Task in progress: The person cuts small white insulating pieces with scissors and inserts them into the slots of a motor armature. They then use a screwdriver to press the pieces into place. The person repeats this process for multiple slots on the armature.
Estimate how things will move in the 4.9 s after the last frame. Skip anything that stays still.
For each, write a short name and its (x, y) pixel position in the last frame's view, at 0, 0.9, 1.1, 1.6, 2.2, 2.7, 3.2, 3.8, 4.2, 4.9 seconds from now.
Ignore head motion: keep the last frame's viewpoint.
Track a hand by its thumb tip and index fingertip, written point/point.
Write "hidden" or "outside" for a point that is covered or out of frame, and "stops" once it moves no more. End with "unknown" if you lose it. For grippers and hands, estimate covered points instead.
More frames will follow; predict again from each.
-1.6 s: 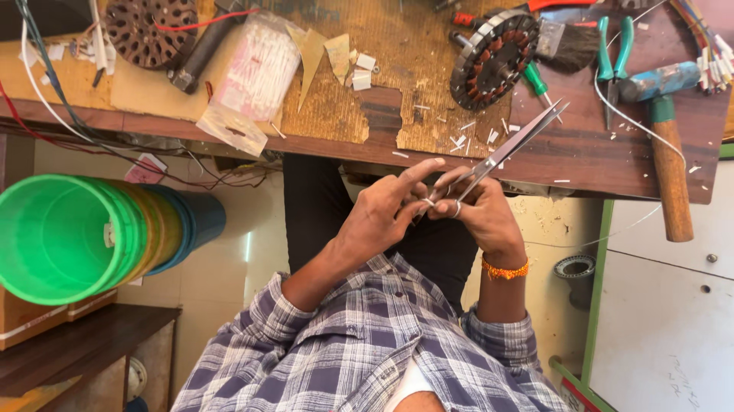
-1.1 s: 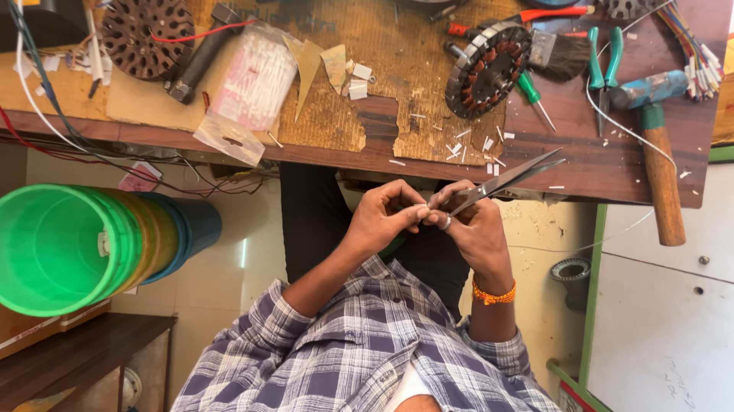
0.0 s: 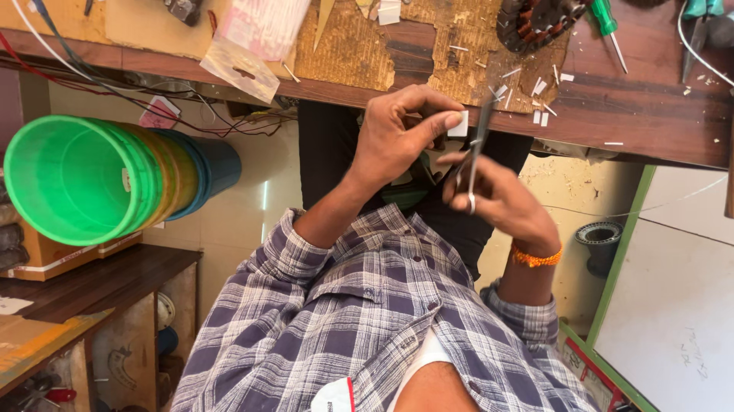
steel scissors: (476, 147) (456, 156) (457, 158) (584, 127) (590, 111) (459, 158) (462, 151) (462, 152) (629, 130) (689, 59)
small white insulating piece: (459, 124) (445, 116) (443, 118) (453, 95) (482, 125) (451, 103) (453, 107) (451, 106) (427, 104) (480, 117)
left hand: (456, 118)/(458, 109) (441, 103)/(443, 103) (443, 105)/(441, 107) (440, 96)/(445, 95) (468, 121)/(475, 111) (440, 99)/(446, 94) (444, 103)/(449, 101) (444, 101)/(447, 103) (423, 110)/(424, 105) (471, 120)/(471, 115)
right hand: (451, 204)/(443, 163) (450, 228)/(436, 188) (452, 228)/(441, 195) (508, 165)/(507, 124) (487, 145)/(501, 116) (452, 223)/(442, 176) (458, 219)/(446, 182) (458, 214)/(449, 187) (580, 183)/(583, 152) (534, 115)/(538, 84)

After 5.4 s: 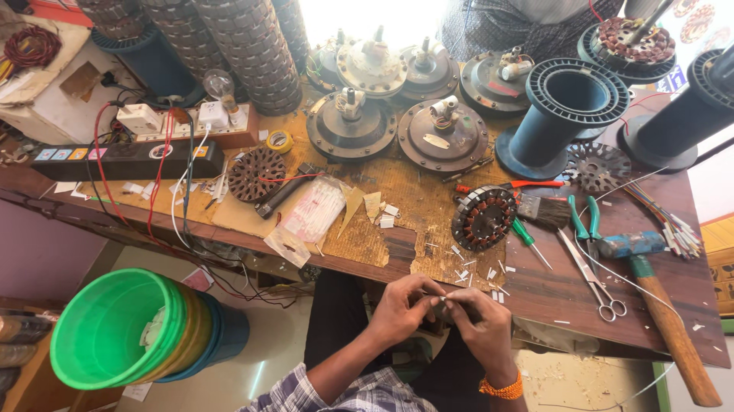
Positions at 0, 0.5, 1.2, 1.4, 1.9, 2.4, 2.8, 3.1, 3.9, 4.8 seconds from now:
small white insulating piece: (444, 299) (440, 296) (440, 287) (429, 289) (435, 289) (419, 286) (426, 293) (431, 297) (419, 287) hidden
left hand: (439, 301)/(441, 295) (435, 293)/(437, 292) (430, 297)/(429, 282) (434, 295)/(433, 285) (426, 288)/(428, 281) (412, 284)/(416, 282) (422, 290)/(423, 291) (425, 294)/(427, 295) (413, 290)/(412, 284) (423, 304)/(419, 292)
right hand: (449, 302)/(451, 295) (443, 301)/(446, 293) (438, 287)/(435, 281) (442, 290)/(438, 287) (444, 287)/(446, 277) (425, 290)/(427, 282) (426, 298)/(432, 294) (430, 301)/(437, 297) (426, 291)/(425, 282) (430, 298)/(430, 292)

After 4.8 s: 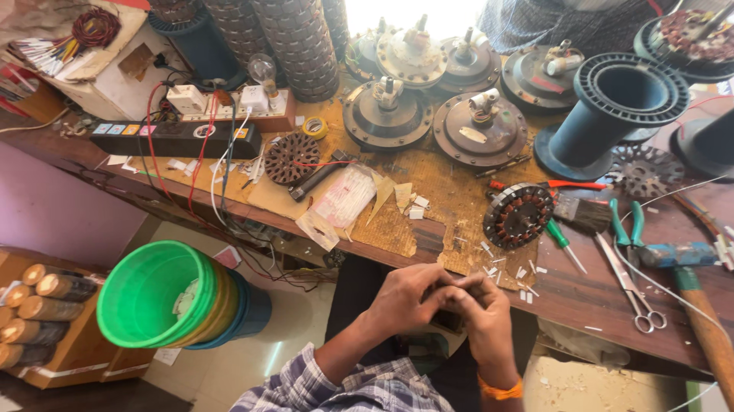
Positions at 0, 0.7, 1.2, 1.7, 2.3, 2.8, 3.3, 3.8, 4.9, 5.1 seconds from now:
small white insulating piece: hidden hidden (531, 363) (509, 375) (547, 351) (505, 285) (506, 278) (510, 270) (527, 256) (530, 258)
round motor armature with copper windings and shaft: (518, 216) (518, 216) (518, 216) (517, 244) (509, 261) (501, 256) (504, 252) (509, 242) (518, 249) (522, 251)
left hand: (455, 297)/(452, 284) (453, 330)/(452, 319) (522, 259)/(514, 233) (507, 244)/(512, 219) (496, 267)/(512, 244) (489, 265)/(500, 242) (495, 261)/(508, 233) (508, 250)/(511, 231) (507, 255)/(516, 236) (515, 256)/(522, 236)
right hand: (460, 292)/(460, 286) (467, 329)/(462, 326) (537, 367)/(537, 366) (515, 377)/(520, 373) (549, 345)/(558, 349) (506, 280)/(515, 285) (504, 273)/(517, 277) (514, 264)/(525, 268) (533, 258)/(536, 253) (537, 260)/(540, 257)

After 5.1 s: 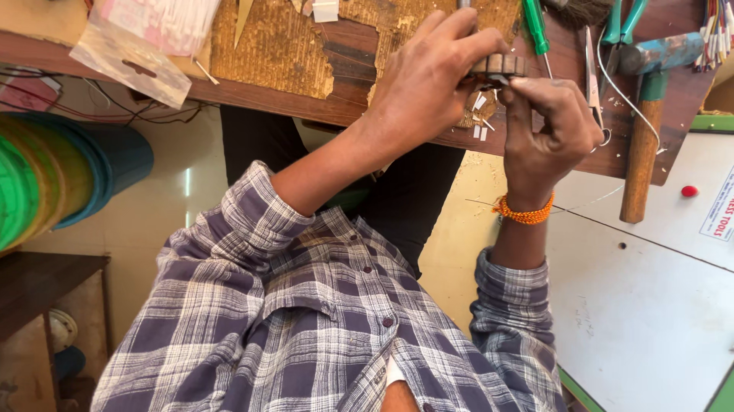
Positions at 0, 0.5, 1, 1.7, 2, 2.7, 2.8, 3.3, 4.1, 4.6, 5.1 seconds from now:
round motor armature with copper windings and shaft: (491, 68) (510, 68) (490, 42) (461, 77) (444, 92) (442, 117) (442, 111) (441, 113) (447, 104) (438, 107) (443, 115)
green-handled screwdriver: (540, 45) (540, 45) (540, 45) (540, 45) (540, 45) (540, 45) (540, 45) (540, 45) (540, 45) (540, 45) (607, 76)
left hand: (478, 76)/(498, 45) (482, 70)/(509, 45) (489, 45)/(502, 11) (453, 97)/(466, 46) (433, 108)/(430, 68) (434, 128)/(430, 98) (434, 127)/(429, 96) (427, 123)/(444, 92) (430, 111)/(438, 89) (429, 124)/(433, 91) (427, 134)/(440, 99)
right hand: (509, 81)/(517, 81) (523, 90)/(521, 90) (509, 67)/(504, 47) (461, 87)/(482, 49) (443, 108)/(468, 77) (438, 126)/(458, 100) (437, 123)/(462, 84) (433, 120)/(470, 70) (439, 111)/(470, 71) (529, 74)/(534, 56) (569, 81)/(596, 54)

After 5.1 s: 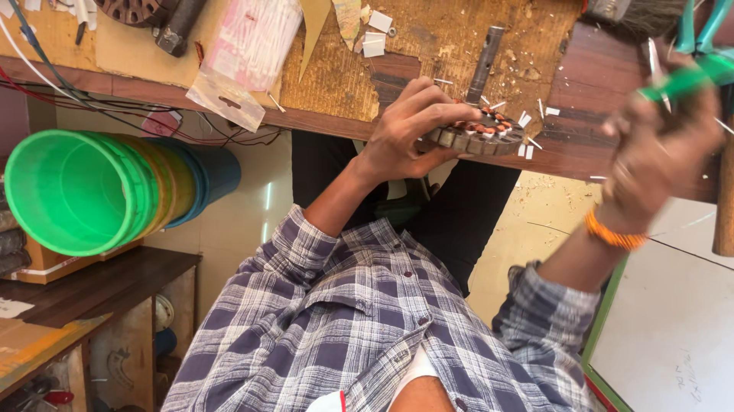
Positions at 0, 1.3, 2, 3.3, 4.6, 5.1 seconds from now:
round motor armature with copper windings and shaft: (476, 132) (489, 106) (483, 144) (493, 137) (512, 95) (521, 88)
green-handled screwdriver: (677, 85) (542, 160) (569, 198) (552, 152) (565, 113) (608, 156)
left hand: (464, 151)/(473, 116) (487, 123)/(492, 90) (468, 166)/(490, 133) (486, 152)/(507, 119) (509, 115)/(519, 75) (509, 101)/(508, 63)
right hand: (628, 93)/(660, 61) (519, 145)/(542, 136) (566, 193)/(594, 178) (536, 136)/(564, 108) (559, 116)/(584, 83) (588, 168)/(607, 134)

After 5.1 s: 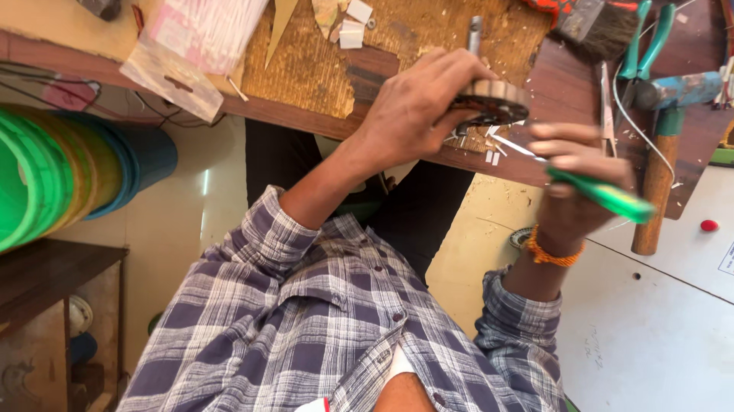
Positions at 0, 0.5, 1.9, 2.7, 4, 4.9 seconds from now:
round motor armature with copper windings and shaft: (487, 102) (491, 125) (472, 122) (472, 112) (458, 127) (459, 75)
green-handled screwdriver: (568, 177) (563, 156) (547, 162) (508, 159) (555, 79) hidden
left hand: (475, 112)/(478, 78) (481, 137)/(496, 109) (465, 133)/(486, 104) (458, 121)/(474, 100) (440, 142)/(450, 109) (369, 25)/(374, 4)
right hand: (544, 181)/(559, 152) (543, 153)/(574, 133) (531, 154)/(554, 138) (504, 147)/(525, 138) (457, 146)/(460, 110) (484, 76)/(483, 50)

